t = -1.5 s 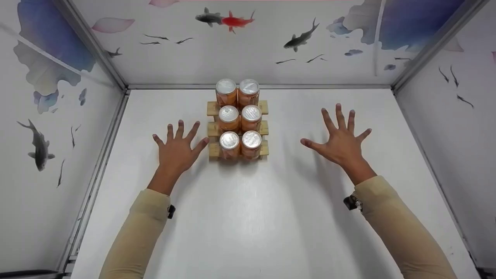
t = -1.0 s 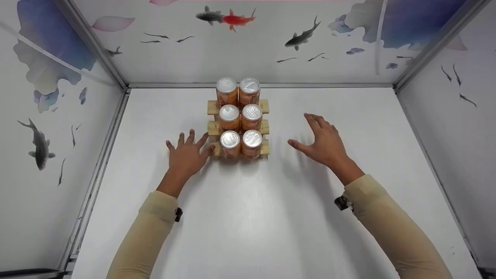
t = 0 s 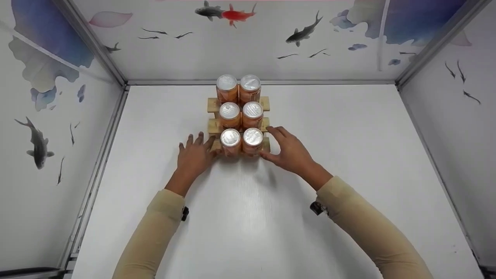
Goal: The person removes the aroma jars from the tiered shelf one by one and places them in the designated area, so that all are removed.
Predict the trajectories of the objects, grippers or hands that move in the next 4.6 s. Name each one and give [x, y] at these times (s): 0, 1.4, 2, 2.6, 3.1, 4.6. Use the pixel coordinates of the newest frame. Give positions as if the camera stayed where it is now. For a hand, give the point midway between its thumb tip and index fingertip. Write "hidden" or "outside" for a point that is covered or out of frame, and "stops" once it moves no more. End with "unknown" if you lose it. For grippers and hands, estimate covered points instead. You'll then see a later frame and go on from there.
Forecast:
orange aroma jar with silver lid: [253, 142] [252, 142] [259, 141] [276, 139] [287, 133] [290, 128]
right hand: [265, 142] [254, 139] [260, 142] [279, 138] [291, 131] [294, 126]

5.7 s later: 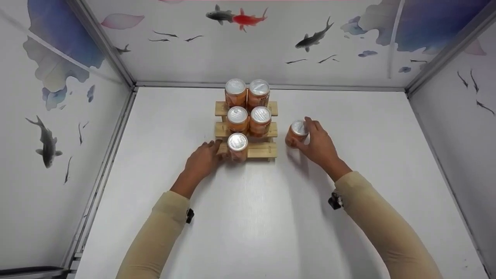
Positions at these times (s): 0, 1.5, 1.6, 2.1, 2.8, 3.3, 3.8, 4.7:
right hand: [302, 130] [276, 135] [273, 137] [264, 143] [253, 146] [245, 147] [242, 147] [241, 146]

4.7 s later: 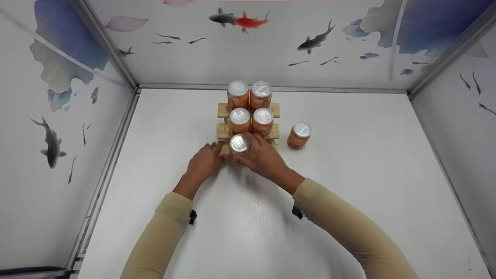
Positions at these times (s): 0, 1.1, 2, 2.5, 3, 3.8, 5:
orange aroma jar with silver lid: [240, 147] [255, 149] [285, 149] [295, 148] [307, 149] [322, 144] [320, 136]
right hand: [243, 147] [257, 148] [287, 148] [298, 148] [309, 148] [325, 142] [325, 135]

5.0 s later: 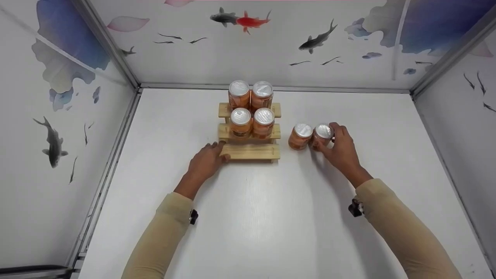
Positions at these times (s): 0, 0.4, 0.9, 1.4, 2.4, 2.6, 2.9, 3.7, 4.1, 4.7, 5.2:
orange aroma jar with silver lid: [263, 122] [263, 122] [263, 122] [263, 122] [263, 122] [263, 122] [263, 122] [264, 123] [264, 122] [267, 123] [283, 122]
right hand: [326, 135] [326, 135] [326, 134] [326, 131] [285, 126] [280, 126] [274, 126] [268, 123] [268, 121] [271, 121] [288, 121]

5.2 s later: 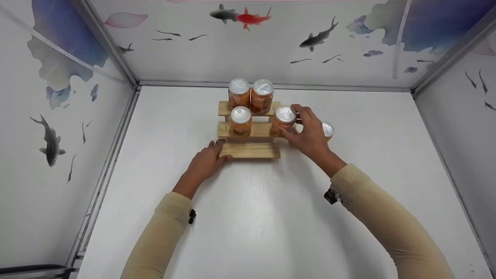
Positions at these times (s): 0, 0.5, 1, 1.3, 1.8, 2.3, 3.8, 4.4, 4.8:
orange aroma jar with silver lid: [284, 121] [302, 118] [316, 117] [325, 118] [335, 118] [344, 118] [343, 133] stops
right hand: [288, 119] [306, 117] [321, 116] [331, 116] [340, 116] [350, 116] [348, 132] stops

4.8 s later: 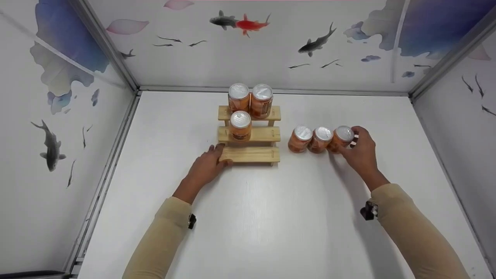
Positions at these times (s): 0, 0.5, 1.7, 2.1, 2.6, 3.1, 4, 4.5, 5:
right hand: [347, 138] [348, 137] [323, 121] [307, 120] [291, 123] [277, 126] [256, 128] [249, 125] [247, 123]

